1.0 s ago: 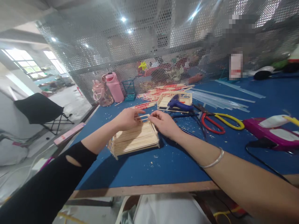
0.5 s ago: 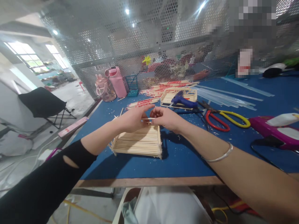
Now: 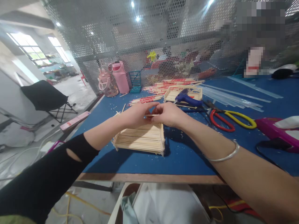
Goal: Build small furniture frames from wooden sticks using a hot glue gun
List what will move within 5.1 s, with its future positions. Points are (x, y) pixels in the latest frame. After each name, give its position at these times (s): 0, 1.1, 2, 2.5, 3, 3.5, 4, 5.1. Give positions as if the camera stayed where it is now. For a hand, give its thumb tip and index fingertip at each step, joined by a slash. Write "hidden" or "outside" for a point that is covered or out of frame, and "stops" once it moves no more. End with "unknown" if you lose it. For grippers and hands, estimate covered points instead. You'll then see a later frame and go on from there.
wooden stick bench frame: (140, 136) (139, 136) (139, 135) (140, 136) (140, 136) (140, 136) (145, 136) (147, 137)
left hand: (151, 121)/(160, 107) (151, 122)/(158, 106) (151, 121)/(159, 109) (151, 121)/(159, 106) (152, 121)/(159, 106) (152, 121)/(159, 103) (152, 120)/(152, 101) (151, 122)/(150, 94)
right hand: (153, 121)/(154, 120) (153, 121)/(153, 120) (154, 106)/(154, 114) (152, 110)/(154, 114) (153, 114)/(154, 113) (151, 117)/(152, 114) (153, 121)/(152, 114) (159, 121)/(152, 118)

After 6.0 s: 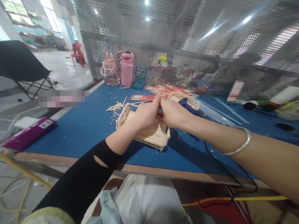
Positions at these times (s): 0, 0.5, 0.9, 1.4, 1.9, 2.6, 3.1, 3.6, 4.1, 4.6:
wooden stick bench frame: (147, 131) (147, 131) (148, 130) (140, 127) (141, 122) (141, 123) (141, 121) (142, 122) (148, 128) (153, 132)
blue hot glue gun: (188, 106) (188, 106) (188, 106) (188, 106) (188, 106) (188, 106) (188, 106) (182, 102) (189, 98) hidden
left hand: (155, 117)/(162, 88) (156, 118)/(162, 92) (151, 113)/(163, 98) (145, 115)/(152, 111) (153, 112)/(161, 97) (154, 110)/(158, 100) (151, 112)/(157, 93) (143, 113)/(144, 110) (147, 114)/(150, 111) (150, 115)/(153, 113)
right hand: (162, 117)/(155, 111) (164, 115)/(163, 106) (175, 119)/(176, 116) (161, 151)/(168, 143) (161, 135)/(165, 135) (160, 136)/(161, 133) (160, 136)/(161, 134) (183, 109)/(184, 104) (187, 102)/(187, 100) unknown

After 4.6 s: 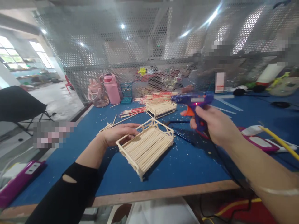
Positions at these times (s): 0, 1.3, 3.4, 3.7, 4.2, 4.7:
wooden stick bench frame: (146, 148) (148, 151) (141, 137) (143, 136) (151, 141) (151, 139)
blue hot glue gun: hidden (175, 133) (216, 134) (208, 143) (227, 166) (215, 161)
left hand: (138, 133)/(143, 127) (143, 133)/(147, 134) (112, 133)/(109, 126) (122, 126)/(125, 127) (129, 127)/(126, 132) (128, 120)/(135, 128)

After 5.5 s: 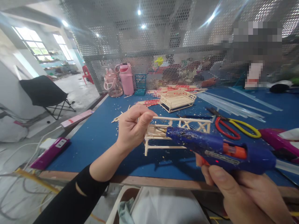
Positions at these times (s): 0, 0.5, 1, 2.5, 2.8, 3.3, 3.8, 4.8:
wooden stick bench frame: (168, 132) (168, 132) (162, 139) (155, 131) (155, 131) (155, 131) (158, 134) (159, 130)
blue hot glue gun: (220, 151) (223, 150) (264, 85) (228, 81) (199, 93) (196, 97) (201, 99) (201, 99)
wooden stick bench frame: (178, 100) (178, 100) (178, 100) (201, 88) (193, 93) stops
left hand: (153, 112)/(155, 121) (153, 112)/(155, 121) (141, 116)/(142, 121) (188, 87)/(179, 92) (171, 64)/(166, 65) (132, 136)/(129, 132) (147, 111)/(151, 115) (144, 115)/(145, 110)
right hand: (205, 166)/(190, 153) (207, 168)/(197, 158) (231, 98)/(226, 99) (227, 88)/(232, 75) (205, 99)/(202, 92) (199, 101)/(197, 93) (169, 148)/(164, 155) (167, 110)/(166, 110)

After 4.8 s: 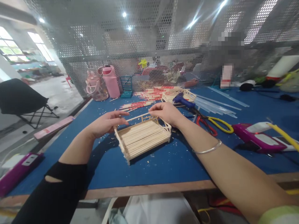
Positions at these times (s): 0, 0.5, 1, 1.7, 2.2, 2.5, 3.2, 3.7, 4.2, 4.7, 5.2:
left hand: (127, 121)/(129, 116) (130, 115)/(130, 113) (128, 111)/(129, 113) (123, 109)/(121, 114) (111, 103)/(111, 107) (114, 145)/(118, 141) (183, 181)/(182, 160) (191, 190)/(200, 188) (175, 181)/(176, 158) (138, 113)/(142, 93) (143, 122)/(146, 98)
right hand: (151, 114)/(150, 114) (158, 121)/(153, 119) (161, 106)/(158, 105) (167, 95)/(170, 100) (173, 87)/(178, 101) (181, 110)/(181, 129) (199, 159)/(197, 139) (193, 178)/(199, 151) (178, 129)/(174, 132) (165, 100)/(161, 100) (147, 113)/(146, 115)

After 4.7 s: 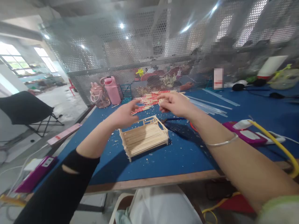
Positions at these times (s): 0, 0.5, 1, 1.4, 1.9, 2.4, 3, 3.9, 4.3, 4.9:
left hand: (137, 118)/(140, 101) (143, 125)/(144, 104) (145, 122)/(144, 104) (146, 122)/(144, 103) (146, 122)/(144, 104) (148, 122)/(144, 106) (149, 121)/(146, 123) (149, 120)/(148, 119) (149, 105)/(147, 97) (143, 123)/(143, 121)
right hand: (160, 106)/(156, 106) (146, 118)/(145, 119) (150, 117)/(145, 120) (154, 120)/(145, 120) (154, 119)/(145, 119) (154, 120)/(145, 120) (149, 107)/(148, 106) (150, 105)/(152, 110) (148, 110)/(147, 112) (159, 105)/(159, 110)

